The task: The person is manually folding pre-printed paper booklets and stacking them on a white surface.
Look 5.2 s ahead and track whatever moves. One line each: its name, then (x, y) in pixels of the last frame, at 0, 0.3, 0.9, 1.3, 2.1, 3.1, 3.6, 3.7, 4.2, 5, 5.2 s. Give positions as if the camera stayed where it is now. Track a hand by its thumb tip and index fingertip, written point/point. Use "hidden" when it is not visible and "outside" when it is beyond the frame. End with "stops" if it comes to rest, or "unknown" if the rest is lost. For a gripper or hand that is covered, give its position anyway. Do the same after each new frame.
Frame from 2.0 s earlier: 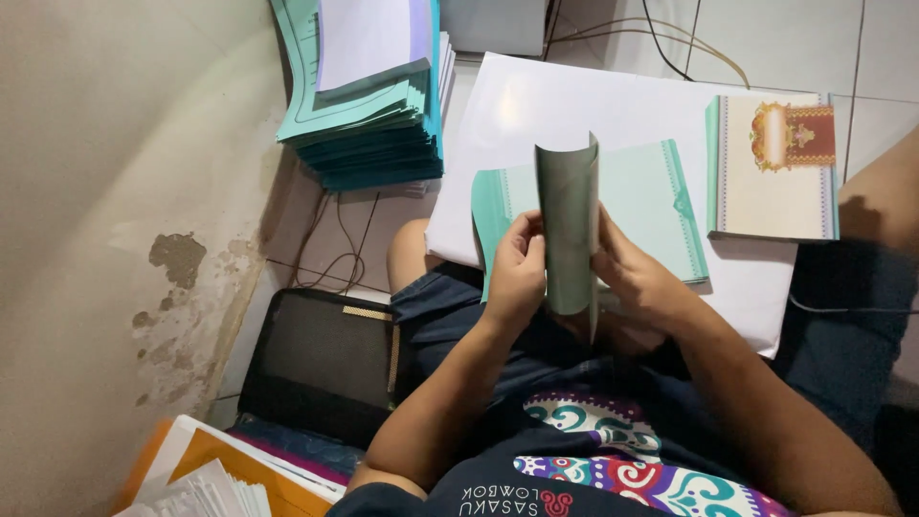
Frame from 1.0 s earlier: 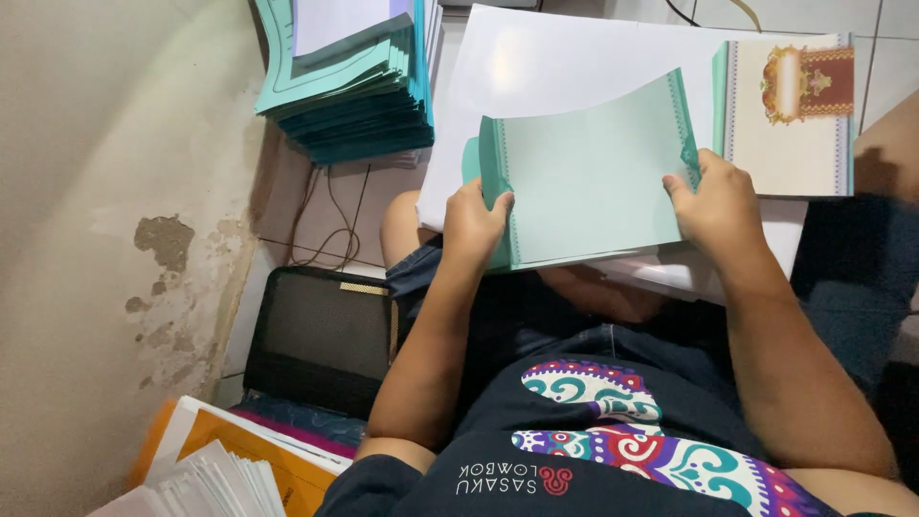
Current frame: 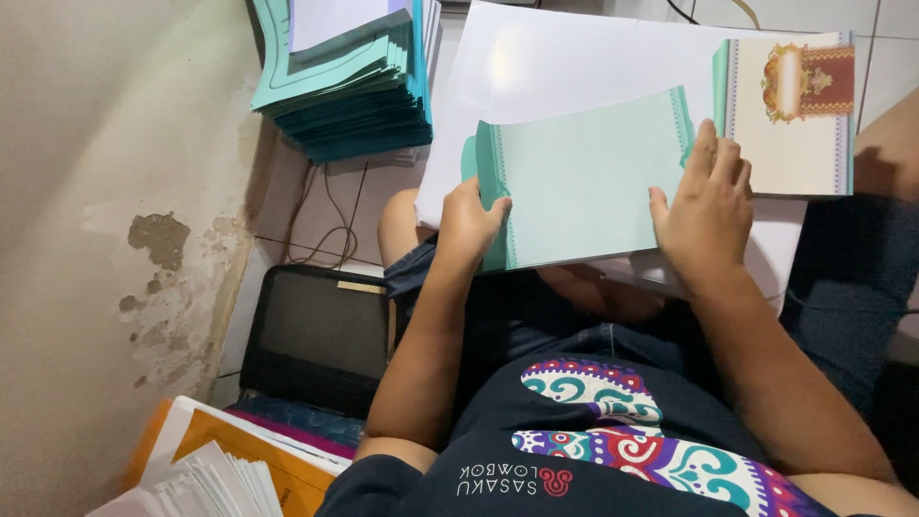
mint-green invitation card with cream cover: (586, 184) (581, 183) (585, 187) (583, 190) (580, 181) (574, 191) (544, 212) (530, 221) (549, 215) (610, 147) (610, 147)
stack of unfolded mint-green cards: (468, 158) (468, 158) (468, 158) (468, 158) (468, 158) (565, 196) (534, 218) (519, 227) (540, 223) (598, 137) (600, 137)
left hand: (502, 203)/(487, 188) (508, 201)/(486, 184) (565, 202)/(525, 166) (561, 200)/(517, 160) (550, 154)/(495, 131) (537, 183)/(472, 154) (452, 230)/(426, 242) (446, 233)/(424, 241) (466, 220)/(458, 199) (494, 174)/(460, 132) (496, 168)/(473, 122)
right hand: (659, 189)/(712, 121) (560, 202)/(580, 155) (570, 210)/(577, 156) (571, 178)/(577, 129) (575, 206)/(581, 158) (602, 170)/(661, 129) (582, 211)/(636, 140) (572, 220)/(618, 153) (611, 178)/(656, 141) (719, 159)/(782, 86) (699, 144)/(722, 83)

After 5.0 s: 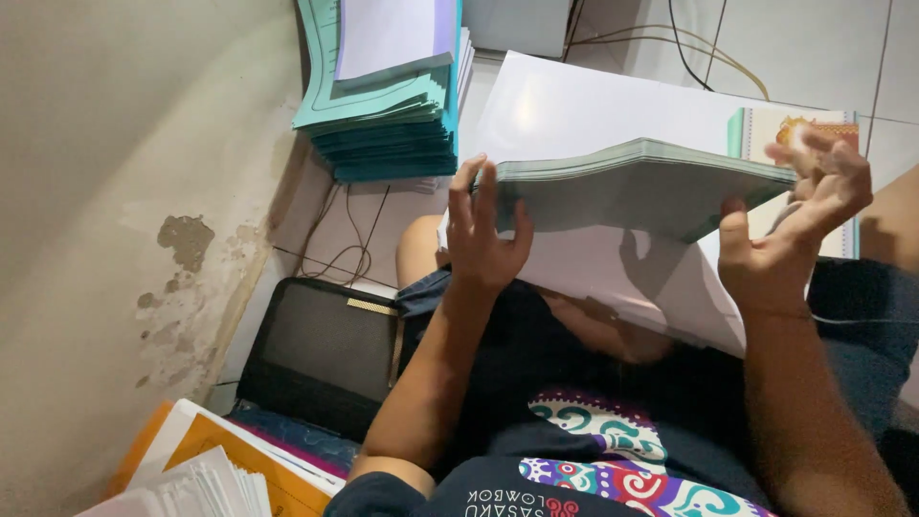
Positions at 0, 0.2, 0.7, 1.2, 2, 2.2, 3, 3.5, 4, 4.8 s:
mint-green invitation card with cream cover: (632, 187) (631, 187) (623, 188) (605, 212) (597, 212) stops
stack of unfolded mint-green cards: (632, 175) (626, 180) (618, 185) (598, 213) (588, 208) (501, 187) stops
mint-green invitation card with cream and red cover: (797, 151) (797, 151) (797, 151) (797, 151) (797, 151) (797, 151) (797, 151) (812, 172) (802, 179) (586, 190)
left hand: (518, 202)/(494, 160) (520, 196)/(507, 153) (513, 193)/(495, 174) (547, 205)/(504, 158) (595, 238)/(553, 181) (601, 241)/(553, 179) (594, 232)/(547, 184) (596, 241)/(567, 200) (690, 367)/(677, 356) (540, 230)/(554, 221)
right hand: (731, 207)/(793, 146) (711, 192)/(737, 139) (699, 211)/(714, 185) (676, 203)/(689, 181) (675, 189)/(689, 160) (664, 193)/(695, 142) (725, 203)/(729, 186) (729, 269)/(747, 196) (755, 238)/(769, 205) (634, 235)/(626, 235)

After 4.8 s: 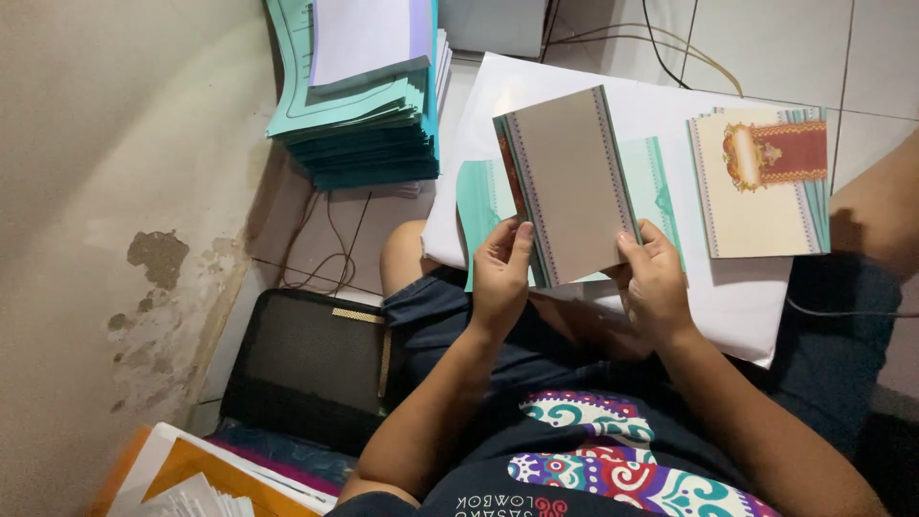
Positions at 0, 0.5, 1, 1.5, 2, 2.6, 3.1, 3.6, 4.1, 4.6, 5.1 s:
mint-green invitation card with cream and red cover: (570, 187) (587, 183) (589, 199) (585, 200) (584, 203) (586, 201) (589, 204) (583, 207) (576, 209) (572, 216) (591, 199)
left hand: (528, 227)/(542, 218) (494, 214)/(505, 181) (512, 231)/(486, 224) (513, 234)/(487, 224) (510, 234)/(485, 224) (539, 284)/(496, 218) (546, 286)/(497, 216) (566, 233)/(522, 185) (568, 217)/(514, 172) (562, 206)/(502, 173) (548, 201)/(500, 170)
right hand: (622, 229)/(614, 229) (637, 212)/(647, 208) (675, 215)/(685, 215) (671, 211)/(679, 211) (652, 220)/(689, 169) (562, 288)/(567, 204) (563, 278)/(569, 205) (575, 210)/(574, 168) (571, 206)/(571, 164) (612, 244)/(618, 206) (720, 193)/(731, 180)

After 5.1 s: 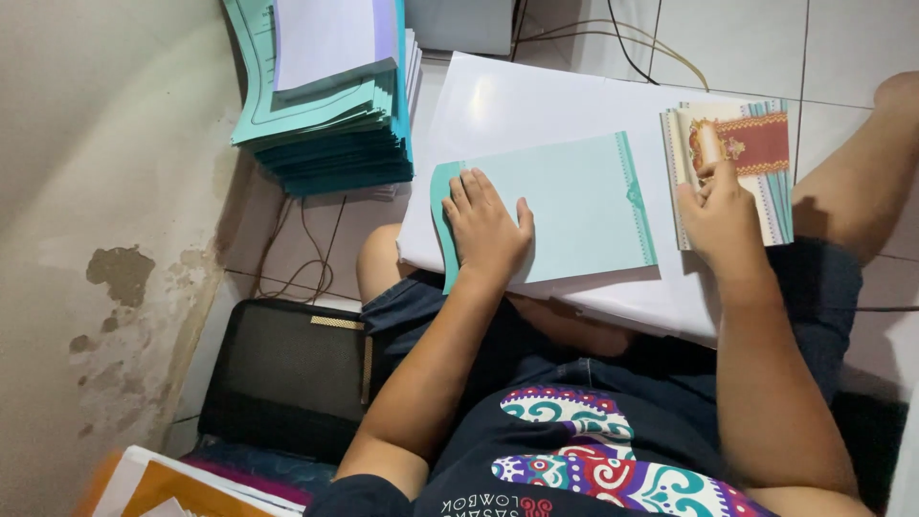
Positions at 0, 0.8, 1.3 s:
mint-green invitation card with cream and red cover: (725, 169) (530, 217) (540, 183)
left hand: (522, 203)/(473, 174) (516, 222)/(540, 243) (434, 207)/(429, 180)
right hand: (692, 190)/(702, 177) (568, 236)/(561, 208) (621, 205)/(610, 194)

